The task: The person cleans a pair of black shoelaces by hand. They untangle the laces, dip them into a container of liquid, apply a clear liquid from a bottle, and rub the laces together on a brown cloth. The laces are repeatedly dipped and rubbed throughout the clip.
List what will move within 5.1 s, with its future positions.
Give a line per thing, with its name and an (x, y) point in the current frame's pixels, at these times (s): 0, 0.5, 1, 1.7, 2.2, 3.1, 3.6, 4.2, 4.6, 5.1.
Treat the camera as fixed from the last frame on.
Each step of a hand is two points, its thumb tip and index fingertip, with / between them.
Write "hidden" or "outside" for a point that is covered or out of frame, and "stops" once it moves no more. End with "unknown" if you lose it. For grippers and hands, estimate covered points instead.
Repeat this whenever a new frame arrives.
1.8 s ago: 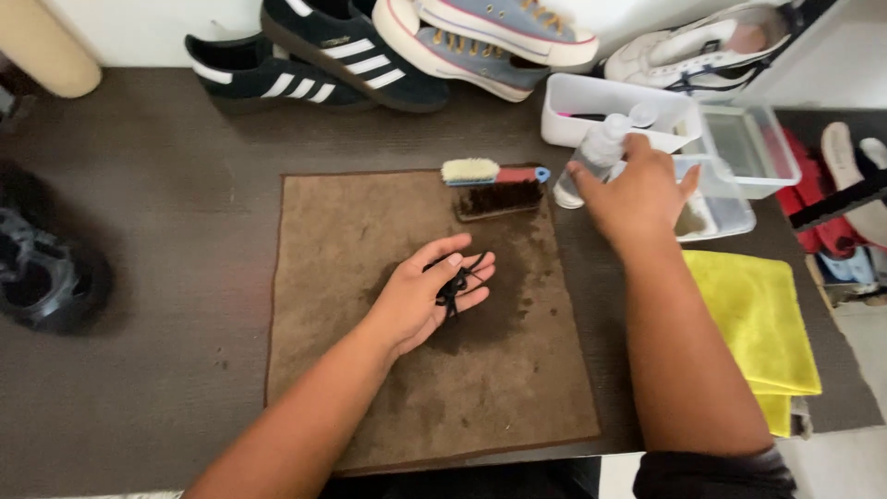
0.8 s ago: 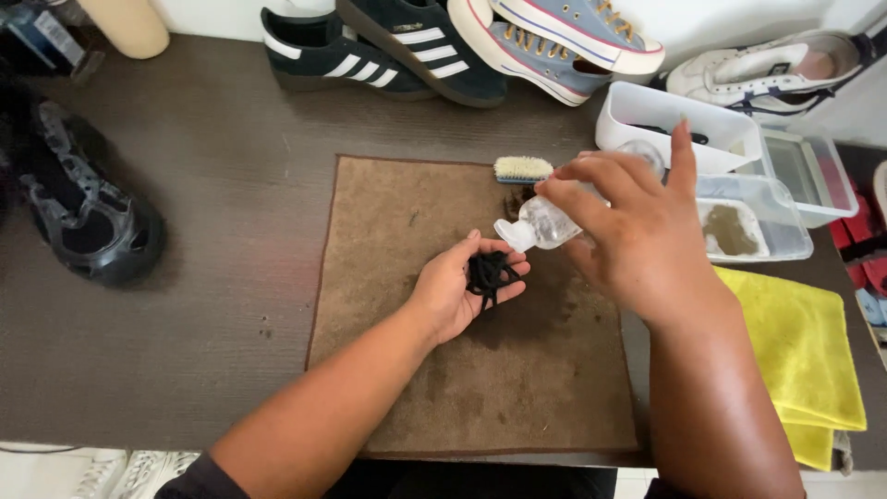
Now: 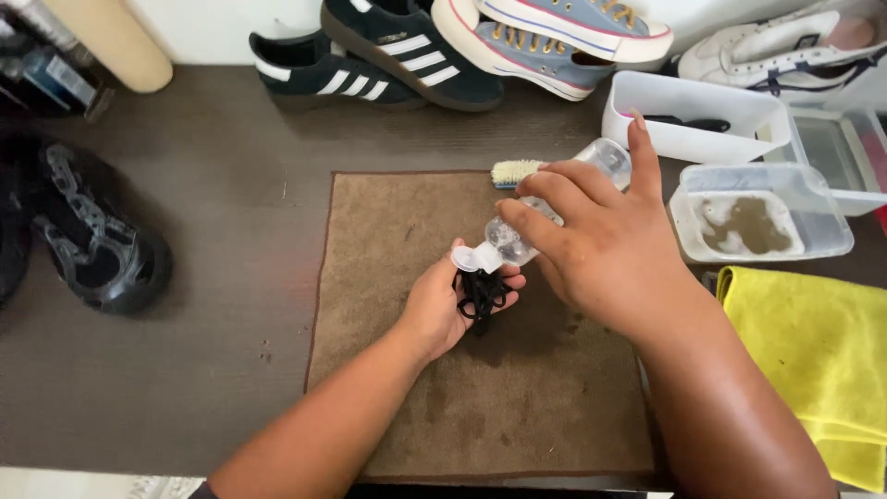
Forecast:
clear plastic flip-top bottle: (552, 207) (557, 206) (553, 211) (551, 218) (547, 226) (529, 230) (569, 182) (539, 97) (540, 109) (540, 105)
left hand: (459, 239)/(506, 253) (449, 236)/(507, 265) (449, 237)/(509, 257) (451, 234)/(499, 253) (451, 233)/(480, 250) (474, 248)/(490, 243) (477, 253)/(493, 244) (480, 253)/(499, 256) (479, 254)/(500, 257) (470, 239)/(498, 250)
right hand: (546, 230)/(508, 204) (550, 222)/(510, 202) (554, 230)/(507, 209) (544, 240)/(510, 215) (534, 243)/(508, 223) (540, 260)/(514, 200) (553, 200)/(578, 161) (525, 99)/(547, 85) (527, 110)/(551, 84) (510, 254)/(501, 219)

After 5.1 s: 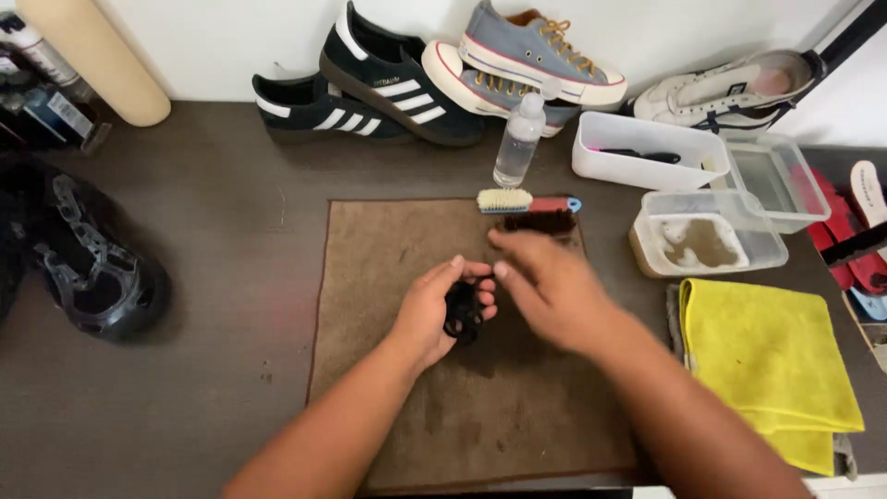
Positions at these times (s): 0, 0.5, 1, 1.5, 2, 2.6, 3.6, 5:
black shoelaces: (463, 310) (461, 301) (481, 288) (486, 302) (477, 308) (482, 326) (477, 319) (685, 225)
left hand: (463, 258)/(489, 268) (455, 262)/(471, 258) (461, 262)/(473, 257) (462, 265)/(509, 267) (466, 270)/(504, 271) (480, 283)/(510, 280) (455, 276)/(485, 280) (474, 281)/(500, 297)
right hand: (502, 270)/(493, 239) (476, 320)/(470, 298) (473, 322)/(473, 294) (498, 329)/(474, 310) (489, 346)/(480, 316) (494, 329)/(493, 314) (473, 346)/(483, 294) (689, 239)/(696, 223)

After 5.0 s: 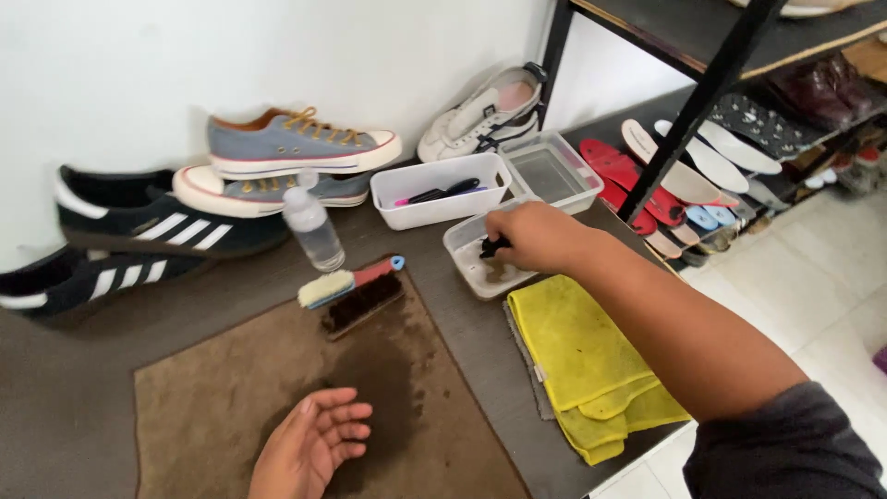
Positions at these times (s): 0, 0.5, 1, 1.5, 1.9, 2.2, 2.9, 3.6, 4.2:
black shoelaces: (492, 247) (490, 255) (496, 233) (507, 225) (514, 217) (519, 220) (510, 215) hidden hidden
right hand: (500, 257)/(500, 241) (505, 258)/(503, 248) (508, 246)/(508, 232) (511, 234)/(518, 224) (517, 219)/(501, 210) (517, 216)/(500, 219) (478, 220)/(521, 230) (492, 186)/(512, 230) (492, 181)/(508, 228)

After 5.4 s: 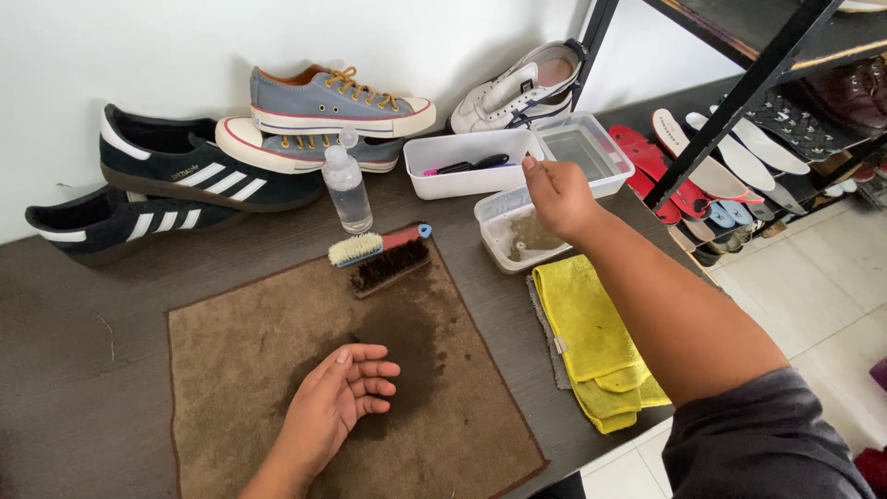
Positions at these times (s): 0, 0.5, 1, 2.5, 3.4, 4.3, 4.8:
black shoelaces: hidden hidden (355, 335) (358, 371) (343, 356) (386, 374) (321, 363)
left hand: (345, 352)/(385, 353) (348, 351)/(387, 352) (300, 344)/(357, 334) (336, 342)/(367, 376) (306, 330)/(312, 345) (414, 393)/(408, 350) (295, 335)/(312, 348)
right hand: (527, 159)/(553, 193) (544, 142)/(549, 183) (373, 325)/(341, 322) (354, 365)/(356, 335) (364, 375)/(371, 370) (397, 311)/(396, 342) (394, 319)/(399, 324)

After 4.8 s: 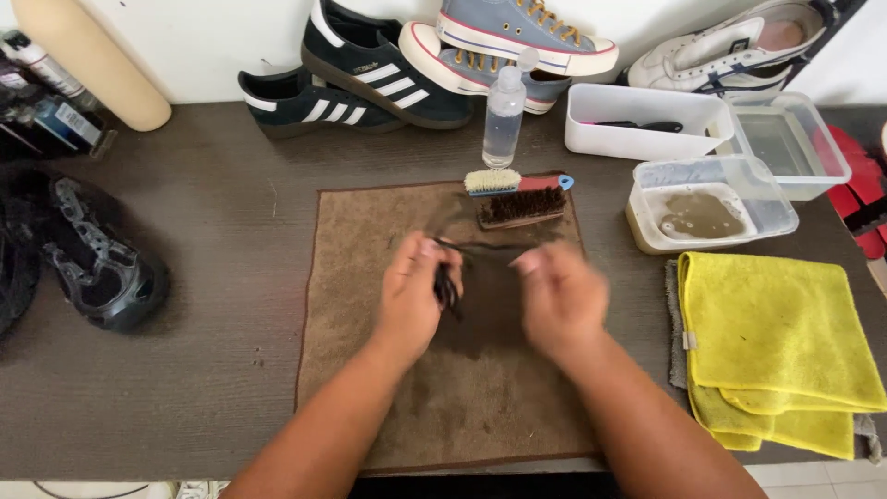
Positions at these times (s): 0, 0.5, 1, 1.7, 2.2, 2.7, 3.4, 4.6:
black shoelaces: (446, 274) (442, 295) (436, 258) (460, 265) (463, 292) hidden hidden hidden
left hand: (430, 242)/(442, 259) (447, 248)/(457, 277) (414, 241)/(446, 239) (481, 262)/(472, 257) (455, 248)/(471, 281) (477, 275)/(483, 319) (480, 287)/(493, 311) (469, 267)/(483, 299)
right hand: (526, 256)/(528, 264) (504, 293)/(512, 234) (435, 315)/(437, 263) (485, 273)/(478, 264) (468, 308)/(466, 298) (458, 375)/(464, 351) (484, 332)/(498, 334) (464, 300)/(483, 308)

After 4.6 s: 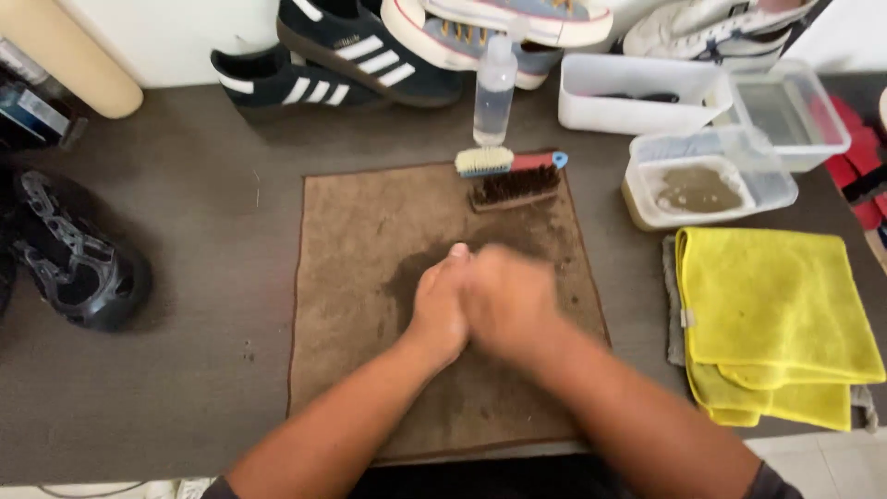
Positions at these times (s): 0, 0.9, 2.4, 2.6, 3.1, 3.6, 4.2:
left hand: (464, 249)/(479, 281) (462, 252)/(496, 290) (429, 240)/(460, 284) (414, 235)/(437, 282) (413, 228)/(436, 277) (398, 227)/(422, 269) (413, 223)/(431, 269)
right hand: (460, 284)/(480, 292) (469, 267)/(490, 280) (454, 288)/(481, 302) (446, 343)/(448, 335) (440, 330)/(452, 330) (419, 345)/(453, 360) (435, 327)/(473, 327)

